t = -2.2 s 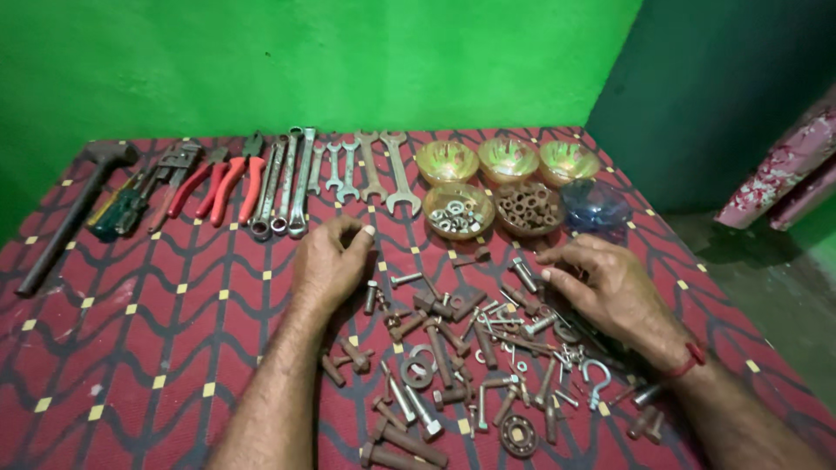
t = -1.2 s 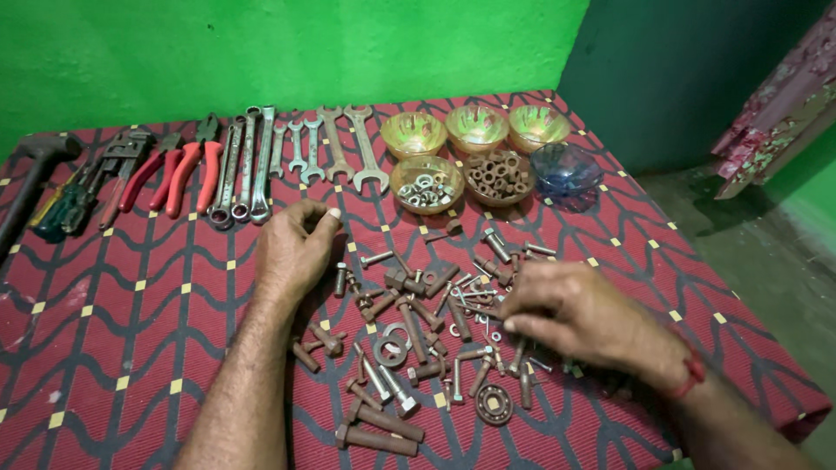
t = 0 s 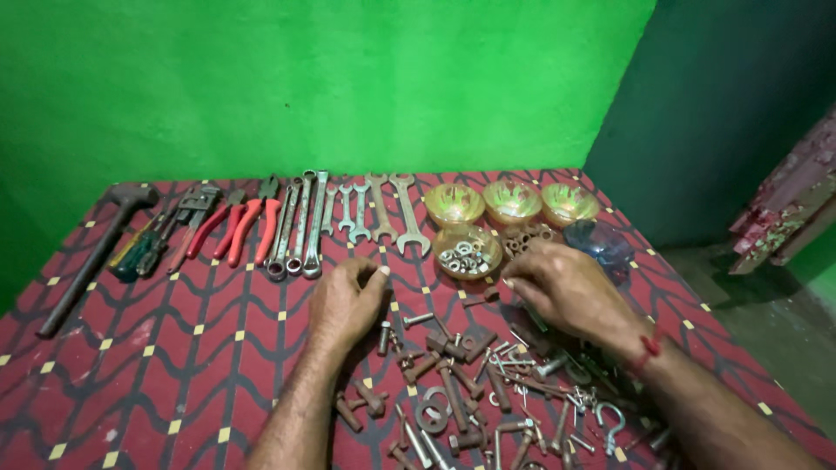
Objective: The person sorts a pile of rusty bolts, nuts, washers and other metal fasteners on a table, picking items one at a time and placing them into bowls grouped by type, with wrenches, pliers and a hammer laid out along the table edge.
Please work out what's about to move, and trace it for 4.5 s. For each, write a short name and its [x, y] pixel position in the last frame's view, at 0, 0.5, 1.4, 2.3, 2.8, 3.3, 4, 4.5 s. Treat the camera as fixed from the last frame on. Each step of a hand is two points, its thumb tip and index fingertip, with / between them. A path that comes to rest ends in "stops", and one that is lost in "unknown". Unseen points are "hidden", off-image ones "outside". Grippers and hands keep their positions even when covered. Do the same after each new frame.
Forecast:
small silver nut: [504, 278] [483, 249] hidden hidden hidden hidden hidden hidden
short silver bolt: [631, 385] [631, 385] [631, 385] [631, 385] [631, 385] [631, 385] [620, 367] [624, 367]
right hand: [513, 285]/[513, 274] [494, 260]/[492, 247] [628, 391]/[617, 371] [685, 408]/[679, 393] [688, 408]/[680, 396] [660, 393]/[655, 379] [640, 367]/[635, 353] [644, 378]/[643, 362]

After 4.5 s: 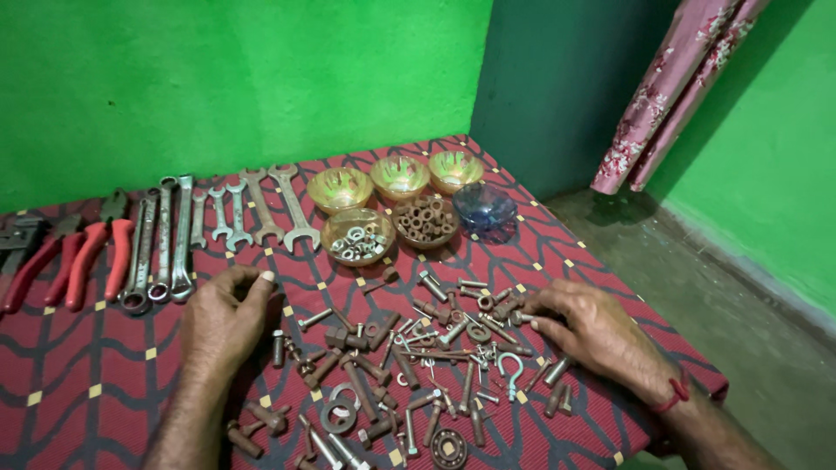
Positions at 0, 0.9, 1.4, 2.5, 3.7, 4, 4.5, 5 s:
short silver bolt: [521, 317] [507, 260] [400, 187] [353, 185] hidden hidden hidden hidden
long silver hex bolt: [558, 371] [558, 371] [558, 371] [558, 371] [558, 371] [558, 371] [563, 375] [534, 312]
right hand: [534, 325]/[532, 311] [517, 268]/[514, 254] [412, 188]/[410, 175] [357, 176]/[361, 176] [514, 303]/[513, 295] [552, 336]/[548, 327] [580, 380]/[559, 352] [552, 323]/[556, 298]

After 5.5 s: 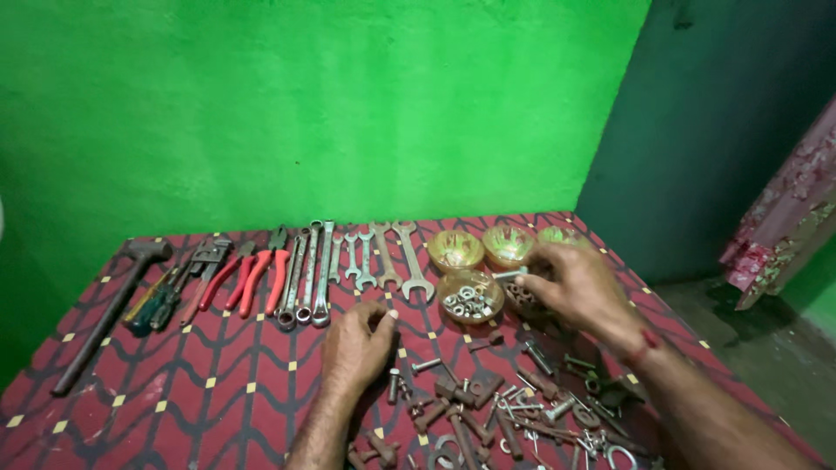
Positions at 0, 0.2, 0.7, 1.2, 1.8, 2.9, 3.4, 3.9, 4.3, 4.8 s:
long silver hex bolt: [511, 274] [480, 254] hidden hidden hidden hidden hidden hidden hidden hidden
rusty brown bolt: outside outside outside outside outside outside outside outside outside [609, 450]
small tarnished bolt: outside outside outside outside outside outside outside outside outside [609, 462]
right hand: [522, 280]/[527, 265] [487, 255]/[491, 242] [476, 257]/[478, 247] [570, 311]/[570, 298] [670, 442]/[663, 425] outside outside outside outside outside/[614, 444]

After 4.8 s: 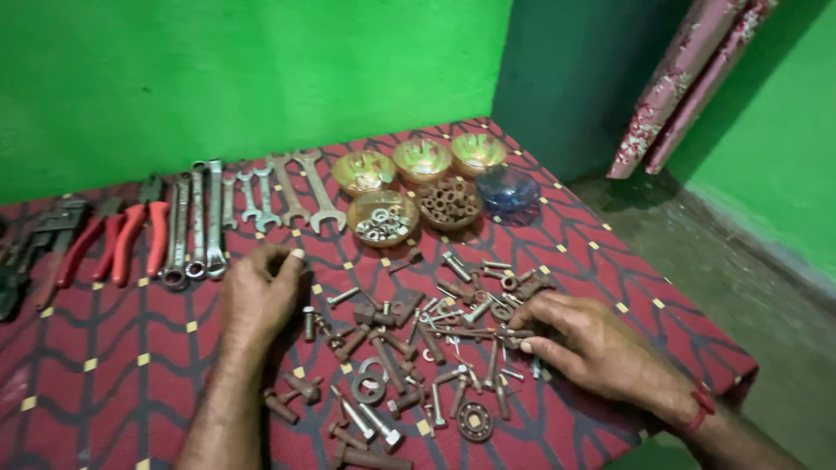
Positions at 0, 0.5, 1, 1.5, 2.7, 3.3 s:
rusty brown bolt: [515, 333] [427, 261] [376, 179] hidden hidden hidden
small tarnished bolt: [515, 343] [432, 271] [373, 188] hidden hidden hidden
right hand: [523, 348]/[519, 327] [437, 274]/[426, 247] [377, 189]/[373, 173] [372, 166]/[361, 158] [383, 165]/[378, 160] [378, 166]/[368, 160]

